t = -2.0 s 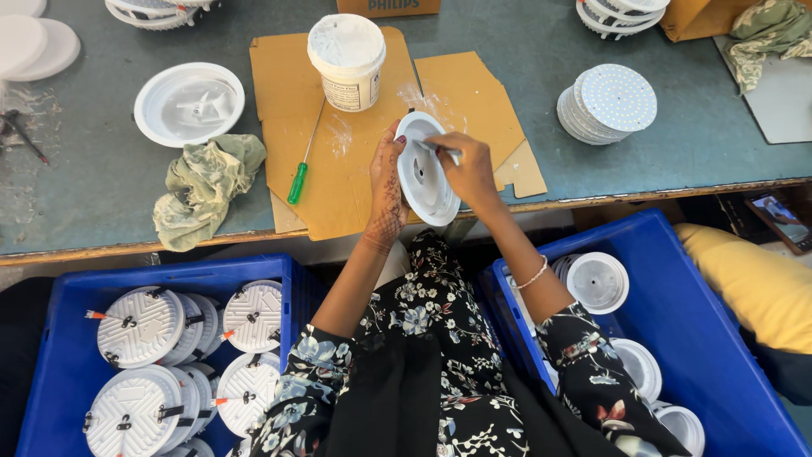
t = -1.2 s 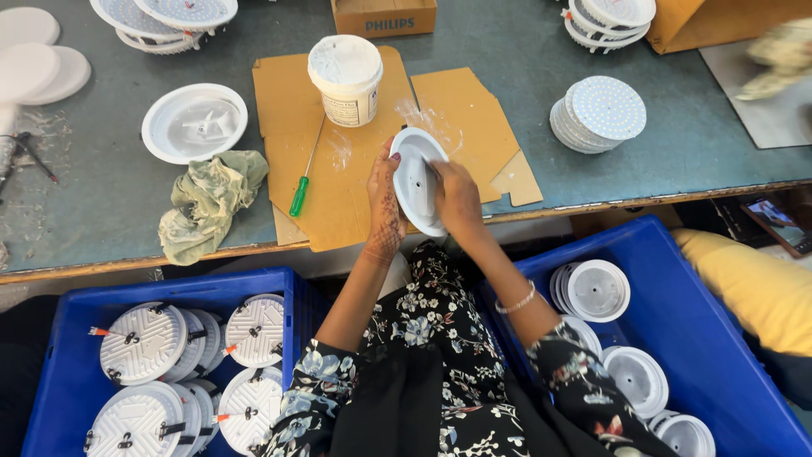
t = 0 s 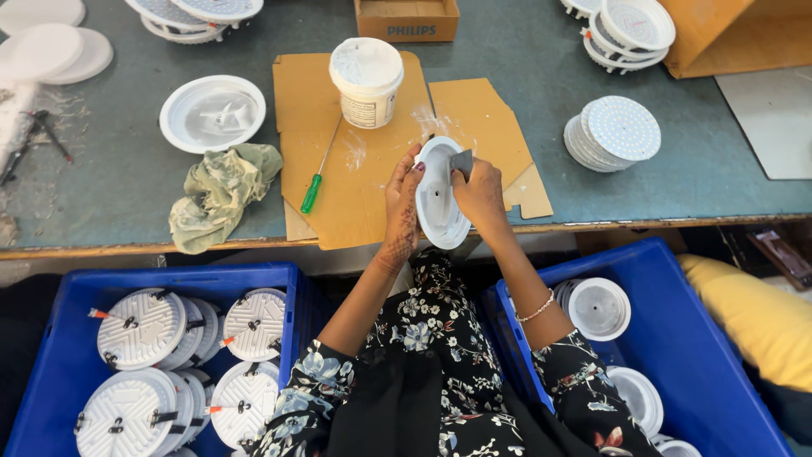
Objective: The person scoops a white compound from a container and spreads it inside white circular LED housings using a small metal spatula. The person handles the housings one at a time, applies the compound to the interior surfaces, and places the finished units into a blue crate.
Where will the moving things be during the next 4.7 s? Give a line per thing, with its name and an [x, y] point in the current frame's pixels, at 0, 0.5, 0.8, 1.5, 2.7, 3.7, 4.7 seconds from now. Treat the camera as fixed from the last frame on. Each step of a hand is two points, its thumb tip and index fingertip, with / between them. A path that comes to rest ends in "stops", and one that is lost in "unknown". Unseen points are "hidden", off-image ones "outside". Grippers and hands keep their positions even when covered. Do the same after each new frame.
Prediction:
white round LED housing: [443, 193] [440, 189] [441, 191] [440, 195] [436, 194] [459, 172] [467, 173]
small flat metal spatula: [462, 163] [440, 222] [464, 199] [460, 172] [459, 181] [500, 169] [506, 169]
round LED board with white back: [624, 127] [624, 127] [624, 127] [624, 127] [624, 127] [624, 127] [477, 107]
left hand: [420, 168]/[421, 147] [413, 162]/[418, 144] [414, 162]/[420, 147] [415, 167]/[419, 151] [402, 165]/[415, 151] [502, 117]/[492, 94] [432, 88]/[503, 76]
right hand: [455, 171]/[459, 165] [451, 234]/[424, 214] [475, 209]/[461, 194] [460, 182]/[455, 165] [450, 189]/[447, 178] [501, 177]/[496, 166] [504, 174]/[500, 173]

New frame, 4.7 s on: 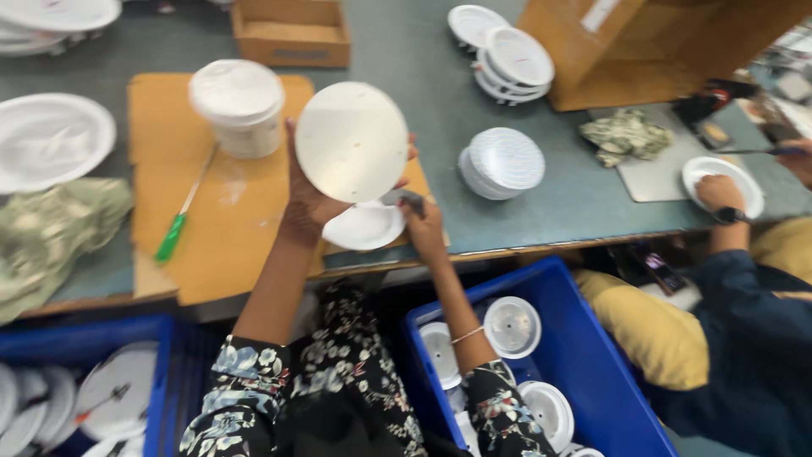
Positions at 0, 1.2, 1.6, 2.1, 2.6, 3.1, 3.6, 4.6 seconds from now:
small flat metal spatula: [405, 199] [240, 70] [220, 77] [254, 78] [221, 154] [227, 178] [228, 176] [287, 157]
round LED board with white back: [351, 142] [251, 171] [253, 170] [255, 171] [257, 172] [267, 174] [270, 178] [283, 180]
left hand: [292, 123]/[377, 110] [177, 170]/[259, 135] [183, 170]/[257, 136] [187, 170]/[254, 136] [193, 177]/[255, 145] [204, 176]/[271, 151] [228, 180]/[279, 161] [289, 200]/[304, 179]
right hand: [403, 205]/[400, 203] [243, 74]/[237, 57] [228, 82]/[209, 55] [259, 79]/[263, 61] [254, 176]/[224, 151] [265, 194]/[242, 172] [254, 187]/[226, 167] [282, 163]/[289, 161]

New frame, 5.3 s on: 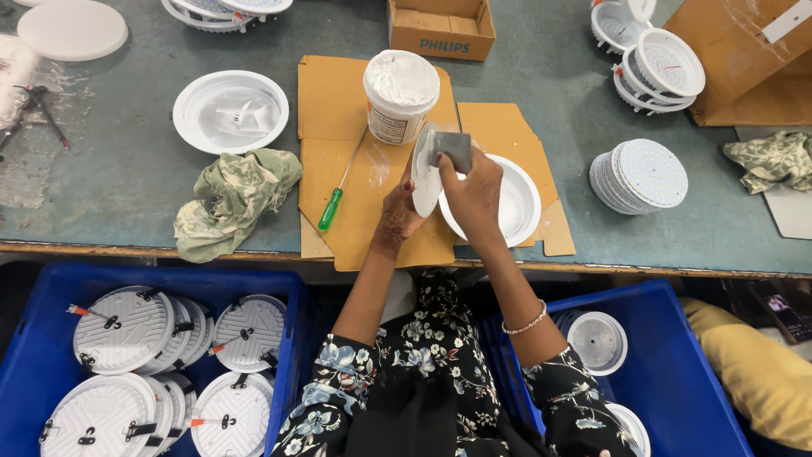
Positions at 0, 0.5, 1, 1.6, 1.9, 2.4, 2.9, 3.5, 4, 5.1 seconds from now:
small flat metal spatula: [450, 151] [441, 152] [411, 194] [408, 195] [431, 207] [412, 188] [413, 162] [420, 163] [436, 136] [402, 169]
round LED board with white back: [426, 170] [420, 164] [409, 164] [404, 163] [404, 165] [397, 160] [396, 161] [395, 160] [397, 158] [412, 161]
left hand: [402, 174]/[431, 156] [391, 162]/[427, 152] [370, 160]/[417, 144] [359, 155]/[408, 142] [358, 154]/[411, 140] [353, 157]/[404, 139] [352, 157]/[397, 137] [351, 160]/[395, 142] [355, 157]/[398, 137] [371, 156]/[418, 144]
right hand: [440, 155]/[447, 155] [441, 167]/[434, 147] [421, 197]/[405, 179] [413, 198]/[395, 179] [436, 208]/[423, 193] [418, 201]/[413, 184] [426, 172]/[419, 160] [432, 177]/[424, 160] [433, 152]/[435, 147] [410, 177]/[402, 154]

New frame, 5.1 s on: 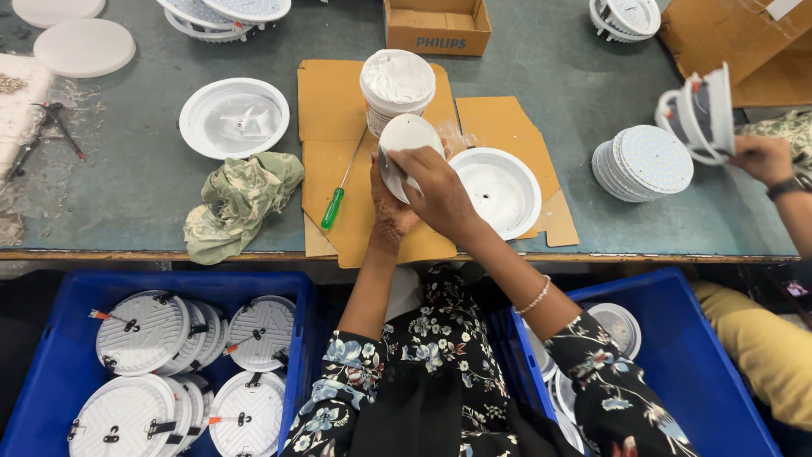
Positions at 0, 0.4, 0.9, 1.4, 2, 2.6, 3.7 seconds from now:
small flat metal spatula: [398, 165] [400, 149] [428, 158] [435, 191] [420, 133] [551, 154] [579, 182]
round LED board with white back: [411, 157] [408, 159] [405, 158] [403, 158] [407, 159] [411, 158] [487, 194]
left hand: [371, 155]/[416, 141] [367, 155]/[407, 141] [362, 151]/[411, 138] [357, 154]/[410, 138] [363, 150]/[409, 135] [368, 144]/[425, 128] [461, 202]/[435, 182]
right hand: [407, 173]/[398, 150] [413, 160]/[400, 140] [434, 170]/[423, 155] [433, 196]/[423, 178] [436, 150]/[426, 130] [556, 172]/[555, 155] [591, 186]/[585, 178]

